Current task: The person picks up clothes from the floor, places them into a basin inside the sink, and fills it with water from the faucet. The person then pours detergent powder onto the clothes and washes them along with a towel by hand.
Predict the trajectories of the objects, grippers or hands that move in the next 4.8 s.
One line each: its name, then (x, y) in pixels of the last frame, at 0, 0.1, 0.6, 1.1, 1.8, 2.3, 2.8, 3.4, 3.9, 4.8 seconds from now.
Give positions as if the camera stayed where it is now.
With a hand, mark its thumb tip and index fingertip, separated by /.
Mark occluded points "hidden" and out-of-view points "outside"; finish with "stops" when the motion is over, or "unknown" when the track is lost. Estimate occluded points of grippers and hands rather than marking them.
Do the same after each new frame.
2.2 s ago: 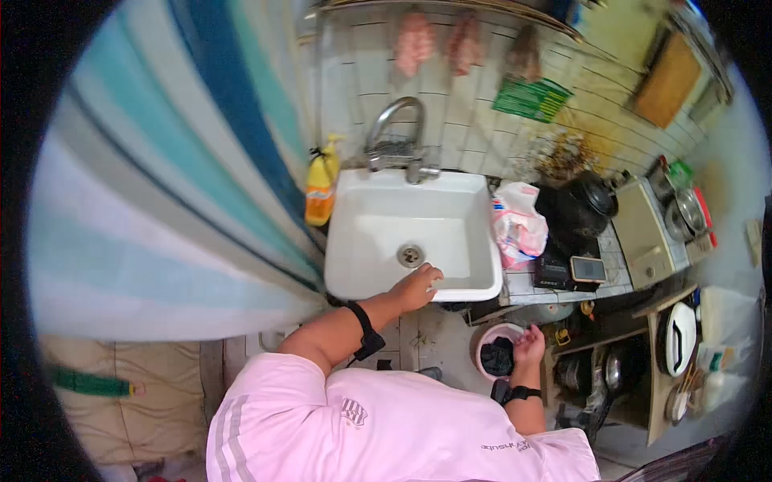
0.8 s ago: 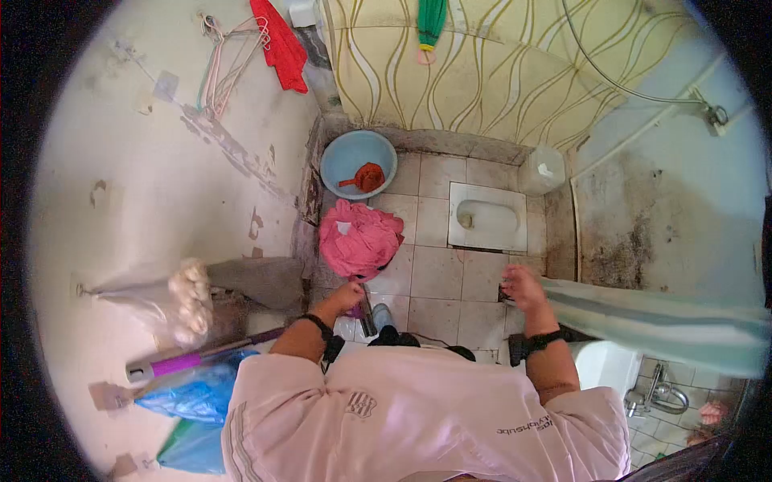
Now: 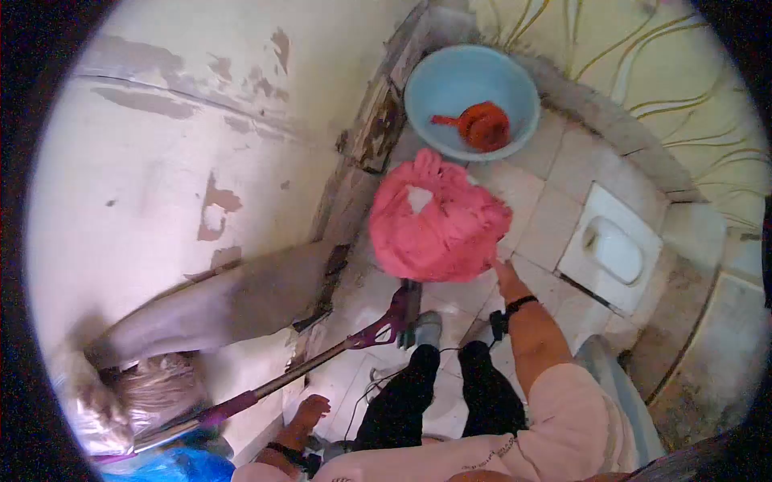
pink garment with black trim: (439, 221) (440, 221) (457, 246) (546, 383) hidden hidden hidden hidden hidden hidden
left hand: (327, 401)/(327, 398) (326, 405)/(327, 402) (335, 400)/(338, 399) (374, 422)/(374, 406) unknown
right hand: (488, 255)/(493, 256) (479, 249)/(481, 249) (492, 265)/(487, 261) (570, 421)/(573, 405) unknown

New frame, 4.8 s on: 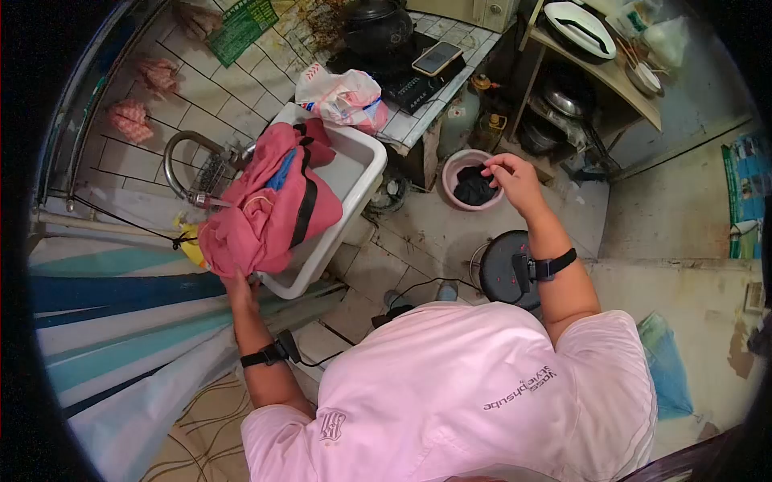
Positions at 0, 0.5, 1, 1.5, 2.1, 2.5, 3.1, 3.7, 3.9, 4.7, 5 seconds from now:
blue towel: (282, 170) (288, 166) (287, 165) (291, 163) (289, 164) (292, 164) (287, 171) (269, 156) (269, 161) (278, 163) (290, 197)
left hand: (235, 261)/(224, 260) (237, 256)/(213, 255) (240, 256)/(218, 252) (241, 255)/(221, 256) (242, 254)/(218, 253) (244, 255)/(221, 255) (234, 259)/(211, 254) (231, 264)/(222, 256) (231, 261)/(225, 252) (234, 247)/(230, 238) (245, 249)/(234, 241)
right hand: (494, 163)/(487, 159) (489, 211)/(483, 207) (484, 221)/(478, 216) (485, 228)/(481, 221) (454, 216)/(447, 211) (438, 199)/(431, 196) (350, 180)/(347, 184) (252, 198)/(265, 174) (254, 198)/(267, 181) (266, 200)/(279, 189) (256, 196)/(271, 185)

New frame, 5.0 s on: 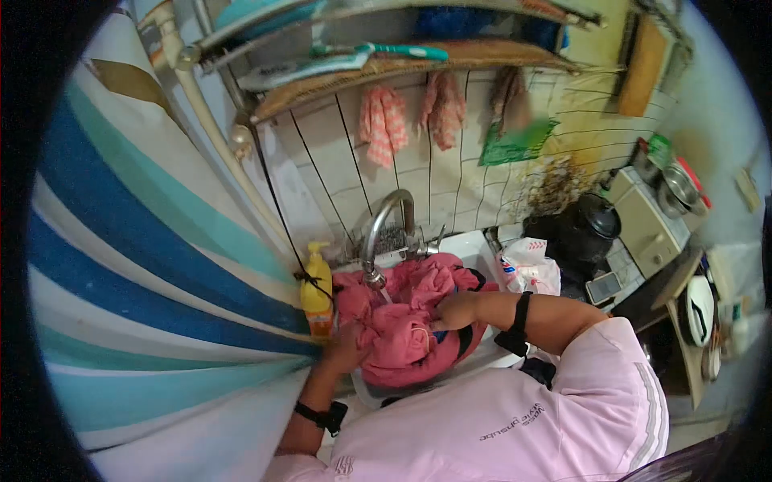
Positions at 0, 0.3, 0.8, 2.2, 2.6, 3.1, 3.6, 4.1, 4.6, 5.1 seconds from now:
pink garment with black trim: (408, 321) (406, 324) (407, 329) (421, 329) (418, 330) (422, 324) stops
blue towel: (439, 334) (442, 329) (452, 334) (458, 304) (465, 348) (460, 323) stops
light blue laundry basin: hidden hidden (409, 349) (418, 333) (417, 334) (400, 327) hidden hidden hidden (413, 334)
round black stool: (480, 454) (480, 454) (480, 454) (480, 454) (480, 454) (480, 454) (506, 421) hidden hidden hidden
left hand: (369, 346)/(361, 326) (359, 342)/(334, 319) (362, 349)/(342, 335) (392, 360)/(371, 337) (392, 361)/(369, 338) (383, 365)/(363, 340) unknown
right hand: (430, 327)/(440, 319) (452, 327)/(448, 313) (467, 308)/(461, 299) (461, 325)/(453, 310) (462, 316)/(444, 301) (539, 390)/(536, 392) (510, 431)/(511, 417) (495, 425)/(496, 420) (525, 386)/(524, 391) (537, 364)/(537, 361)

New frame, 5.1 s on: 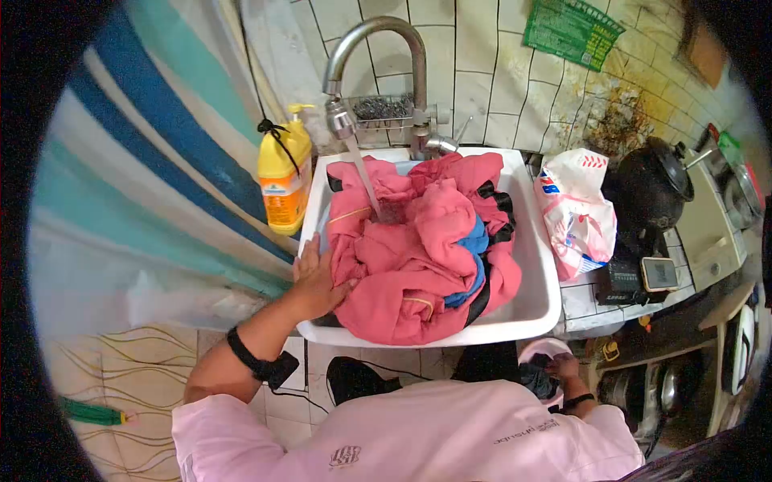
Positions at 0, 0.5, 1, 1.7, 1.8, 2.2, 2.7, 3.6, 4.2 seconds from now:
pink garment with black trim: (416, 247) (416, 247) (416, 247) (416, 247) (416, 247) (416, 247) (416, 247) (406, 252) (413, 268)
light blue laundry basin: (396, 251) (400, 258) hidden hidden hidden hidden hidden (396, 268) (396, 268)
left hand: (351, 281)/(330, 240) (348, 279)/(329, 239) (337, 290)/(326, 247) (339, 282)/(322, 242) (341, 280)/(325, 238) (342, 278)/(325, 240) (348, 279)/(334, 246) (402, 260)/(393, 238) (399, 240)/(390, 239)
right hand: (550, 358)/(551, 354) (538, 384)/(534, 384) (503, 371)/(503, 372) (509, 346)/(508, 348) (512, 353)/(510, 355) (534, 391)/(529, 394) (534, 336)/(532, 309) (433, 253)/(428, 236) (437, 246)/(437, 219)

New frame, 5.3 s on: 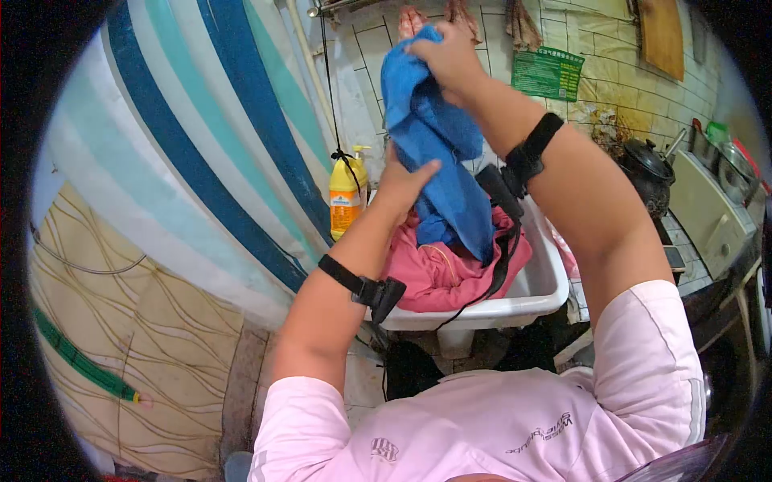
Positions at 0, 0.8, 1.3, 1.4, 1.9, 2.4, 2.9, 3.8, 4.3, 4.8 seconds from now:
pink garment with black trim: (449, 268) (451, 260) (451, 256) (452, 250) (451, 252) (444, 264) (439, 267) (445, 258) (444, 249) (444, 250)
blue towel: (434, 139) (449, 212) (446, 212) (443, 210) (439, 210) (429, 214) stops
left hand: (435, 166)/(404, 139) (440, 244)/(430, 214) (445, 232)/(437, 218) (445, 229)/(437, 217) (443, 231)/(424, 218) (440, 239)/(428, 228) (425, 261)/(433, 230) (422, 260)/(438, 241) (412, 253)/(419, 235) (423, 249)/(422, 222)
right hand: (411, 54)/(420, 42) (501, 241)/(510, 216) (488, 214)/(497, 215) (478, 203)/(486, 205) (486, 194)/(487, 182) (466, 244)/(456, 234) (476, 274)/(470, 264) (456, 276)/(460, 272) (451, 213)/(460, 217) (473, 225)/(471, 219)

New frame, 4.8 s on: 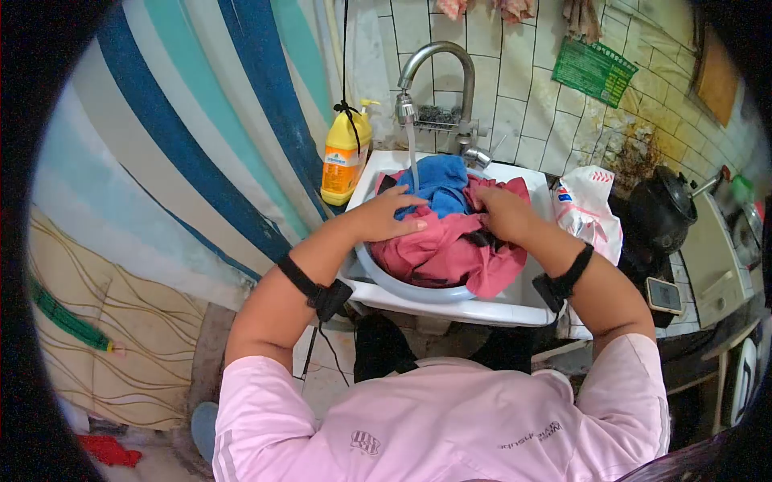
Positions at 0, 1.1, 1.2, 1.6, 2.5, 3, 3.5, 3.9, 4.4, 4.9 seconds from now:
pink garment with black trim: (446, 245) (439, 247) (438, 251) (450, 242) (446, 248) (452, 244) (450, 244) (448, 251) (434, 254) (428, 249)
blue towel: (434, 184) (434, 184) (434, 184) (434, 184) (434, 184) (434, 184) (434, 184) (434, 184) (418, 208) (417, 204)
curved chrome faucet: (439, 59) (439, 59) (439, 59) (439, 59) (454, 65) (457, 65) (454, 63) (455, 64) (452, 62) (449, 62)
left hand: (422, 233)/(425, 200) (422, 251)/(425, 216) (420, 242)/(421, 211) (416, 144)/(394, 135) (452, 115)/(442, 109) (464, 118)/(451, 105) (455, 122)/(442, 106) (455, 120)/(438, 106) (443, 120)/(429, 107) (429, 120)/(420, 102)
right hand: (482, 215)/(481, 208) (469, 274)/(466, 268) (476, 264)/(471, 259) (504, 194)/(508, 186) (494, 210)/(494, 193) (494, 209)/(494, 194) (493, 209)/(492, 197) (461, 200)/(458, 182) (434, 212)/(441, 208) (435, 211)/(441, 206)

